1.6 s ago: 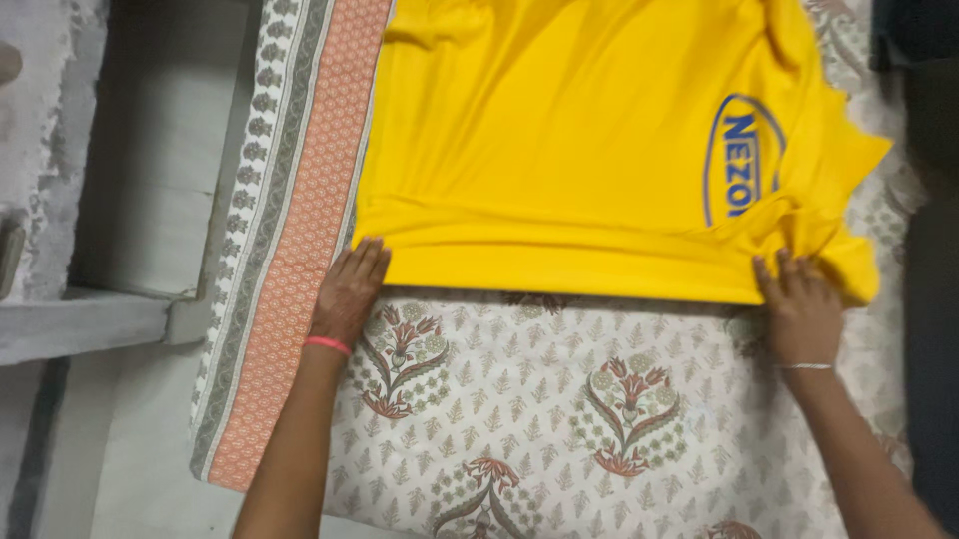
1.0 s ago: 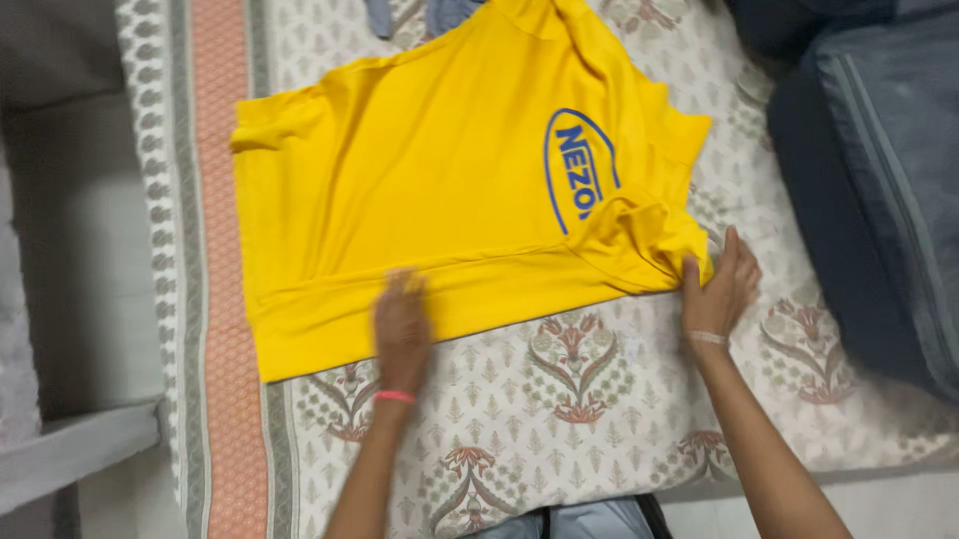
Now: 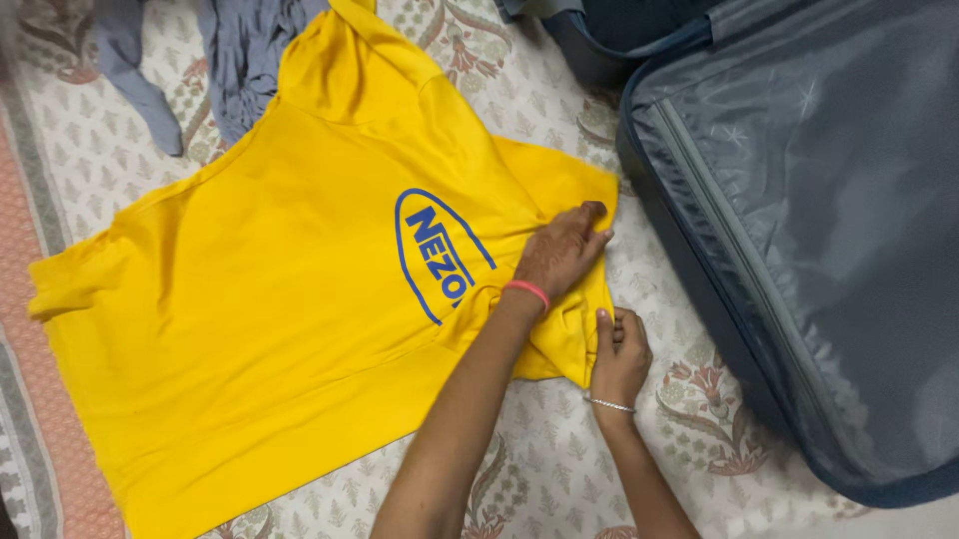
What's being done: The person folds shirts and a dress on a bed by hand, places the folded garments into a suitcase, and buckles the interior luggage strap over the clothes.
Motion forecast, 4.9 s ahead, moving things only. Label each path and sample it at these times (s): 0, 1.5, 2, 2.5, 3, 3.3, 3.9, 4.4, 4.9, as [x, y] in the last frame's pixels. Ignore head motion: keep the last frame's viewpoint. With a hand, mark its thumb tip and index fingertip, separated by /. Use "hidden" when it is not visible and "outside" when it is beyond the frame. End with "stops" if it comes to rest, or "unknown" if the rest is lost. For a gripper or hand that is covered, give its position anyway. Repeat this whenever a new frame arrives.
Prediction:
yellow polo shirt: [337, 299] [314, 260] [310, 271] [307, 266] [310, 254] [312, 249] [322, 244] [316, 280] [328, 309]
left hand: [602, 232]/[595, 206] [456, 177]/[452, 185] [413, 182]/[430, 203] [453, 193]/[451, 167] [501, 178]/[516, 139] [493, 150]/[495, 137] [541, 112]/[549, 97] [543, 307]/[545, 273] [553, 284]/[537, 257]
right hand: [596, 309]/[600, 313] [552, 253]/[576, 220] [585, 247]/[573, 241] [573, 258]/[576, 241] [587, 220]/[581, 187] [575, 224]/[579, 194] [604, 214]/[608, 204] [610, 324]/[613, 319] [599, 364]/[607, 348]

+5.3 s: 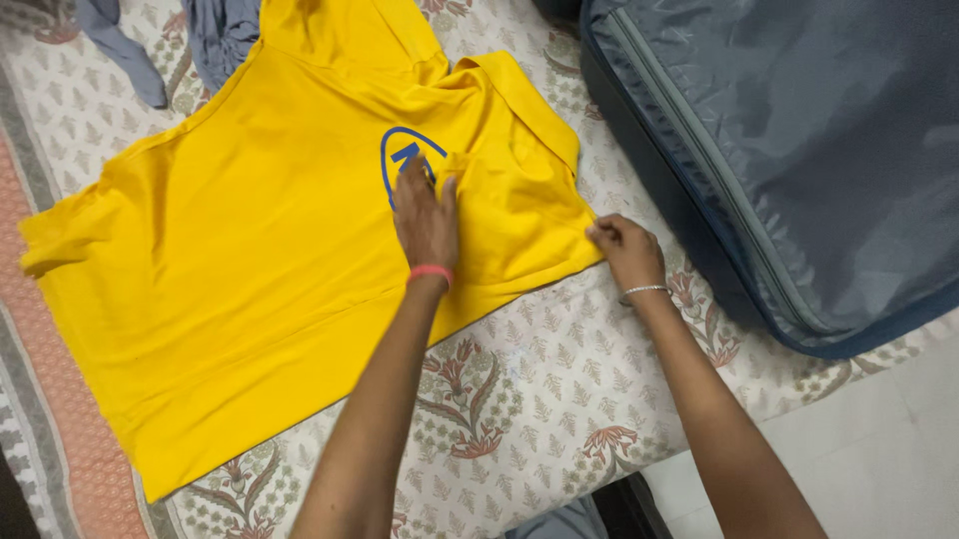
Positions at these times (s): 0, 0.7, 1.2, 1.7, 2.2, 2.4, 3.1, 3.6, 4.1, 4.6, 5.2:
yellow polo shirt: [307, 225] [318, 240] [312, 233] [301, 227] [301, 227] [309, 224] [276, 229] [255, 249] [219, 264] [193, 280] [210, 267]
left hand: [461, 184]/[430, 161] [450, 184]/[450, 191] [428, 188]/[416, 175] [438, 208]/[434, 200] [463, 251]/[458, 228] [440, 216]/[434, 209] [348, 294]/[340, 280] [290, 336]/[276, 325] [82, 436]/[72, 427] [68, 393]/[36, 380] [19, 270]/outside
right hand: [593, 230]/[598, 223] [551, 175]/[548, 155] [560, 133]/[558, 145] [572, 166]/[567, 163] [571, 158]/[569, 153] [557, 131]/[556, 122] [420, 254]/[402, 235] [357, 278]/[360, 268] [290, 321]/[293, 310] [242, 308]/[236, 289] [165, 166]/[128, 146]

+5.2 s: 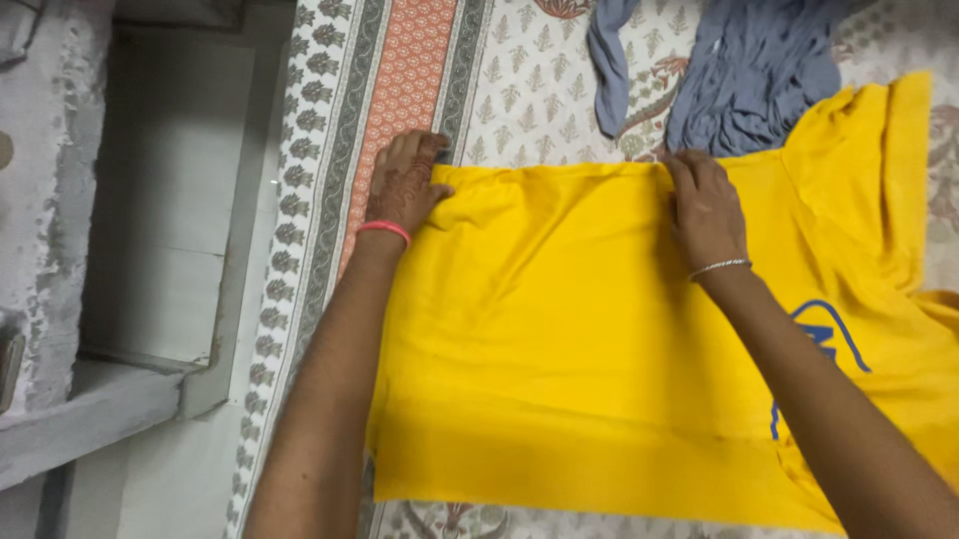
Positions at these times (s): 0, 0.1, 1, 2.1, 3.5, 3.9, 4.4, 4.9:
yellow polo shirt: [659, 337] [659, 342] [683, 372] [701, 394] [710, 420] [706, 397] [728, 388] [713, 391]
left hand: [447, 192]/[444, 149] [446, 185]/[450, 157] [394, 314]/[416, 294] [495, 320]/[474, 272] [776, 398]/[826, 354] [829, 395]/[841, 341] [824, 390]/[832, 333] [816, 389]/[830, 336]
right hand: [674, 202]/[666, 166] [680, 189]/[670, 160] [720, 320]/[708, 304] [621, 324]/[656, 276] outside outside outside outside/[955, 386]

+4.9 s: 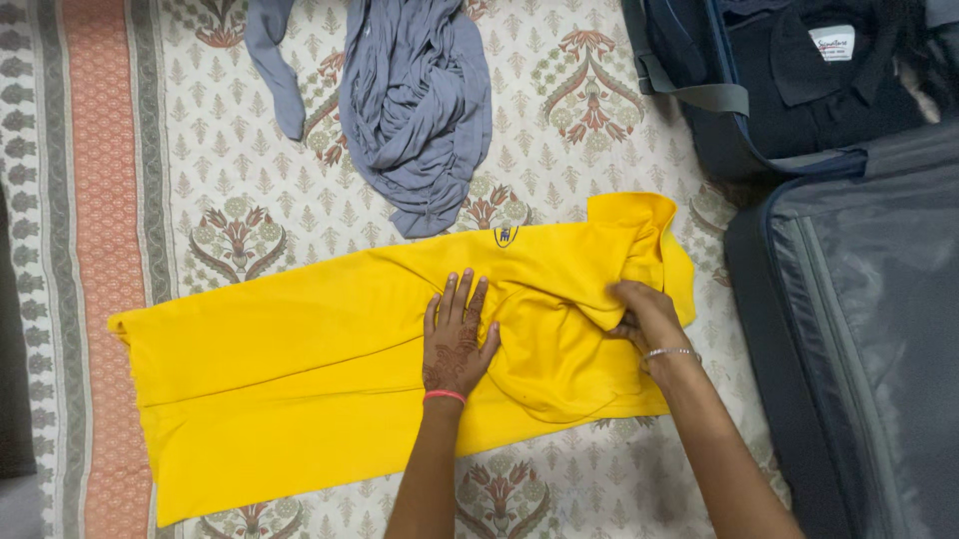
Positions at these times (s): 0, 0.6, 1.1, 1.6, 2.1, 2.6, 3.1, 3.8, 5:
yellow polo shirt: [412, 352] [414, 348] [413, 353] [412, 350] [366, 381] [328, 386] [335, 396] [503, 343] [515, 315]
left hand: [494, 323]/[483, 277] [496, 319]/[477, 273] [507, 371]/[482, 358] [510, 367]/[496, 363] [350, 427]/[324, 417] [168, 421]/[83, 437] [223, 400]/[200, 354] [439, 363]/[407, 324] [405, 366]/[346, 342]
right hand: [612, 291]/[608, 286] [625, 173]/[642, 155] [625, 345]/[638, 334] [634, 357]/[648, 339] [505, 397]/[523, 363] [167, 426]/[154, 393] [194, 379]/[193, 346] [631, 324]/[576, 284] [469, 324]/[476, 279]

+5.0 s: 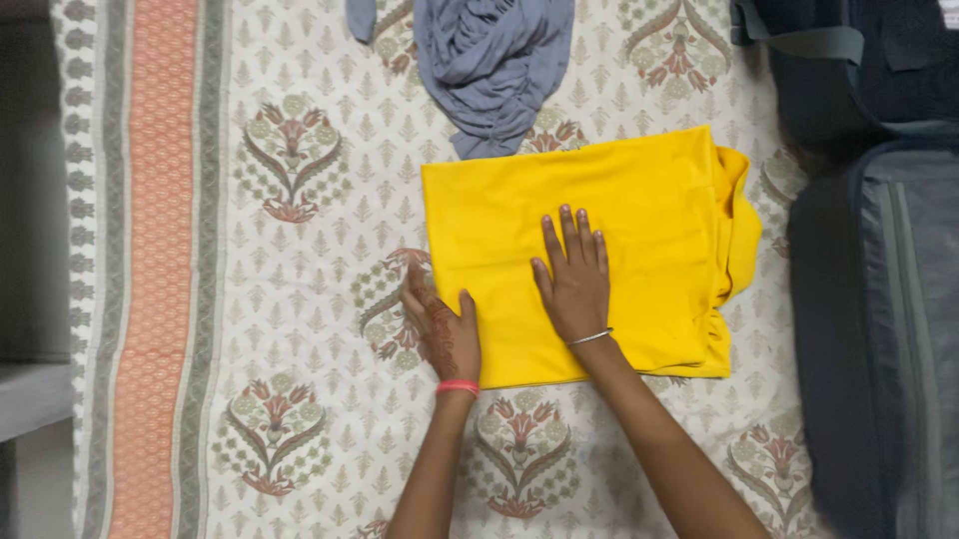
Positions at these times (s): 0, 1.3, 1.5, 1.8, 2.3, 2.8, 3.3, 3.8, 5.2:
yellow polo shirt: [584, 258] [473, 300] [473, 304] [496, 296] [463, 306] [458, 307] [445, 321] [465, 301] [467, 302]
left hand: [465, 295]/[413, 261] [535, 341]/[510, 270] [492, 376]/[480, 324] [505, 400]/[514, 369] [443, 366]/[410, 340] [418, 370]/[404, 337] [364, 383]/[399, 359] [363, 334]/[357, 332] [435, 260]/[448, 257]
right hand: [534, 263]/[549, 218] [579, 274]/[536, 256] [521, 308]/[533, 265] [556, 355]/[579, 316] [487, 314]/[494, 294] [470, 201]/[494, 175] [533, 373]/[559, 345] [588, 348]/[597, 346] [466, 273]/[484, 245]

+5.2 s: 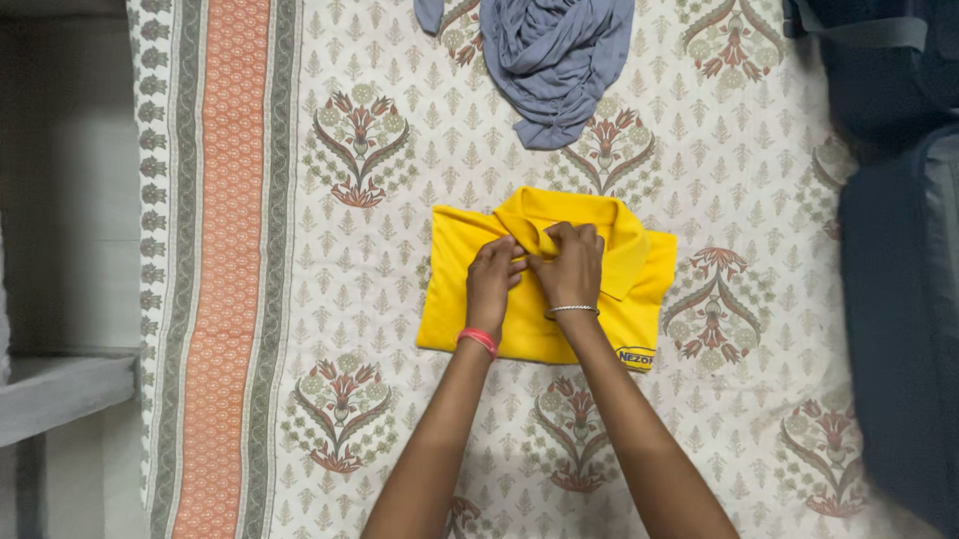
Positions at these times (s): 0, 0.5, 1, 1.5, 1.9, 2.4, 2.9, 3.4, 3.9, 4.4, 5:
yellow polo shirt: [547, 281] [547, 281] [567, 263] [616, 327] outside outside outside outside outside stops
left hand: [507, 243]/[516, 241] [501, 233]/[498, 223] [471, 263]/[436, 254] [507, 288]/[509, 258] [778, 259]/[758, 223] outside outside outside outside outside [655, 222]/[645, 149]
right hand: [535, 256]/[553, 229] [534, 306]/[525, 282] [649, 285]/[682, 278] [721, 317]/[713, 295] outside outside outside outside outside outside [653, 202]/[660, 153]

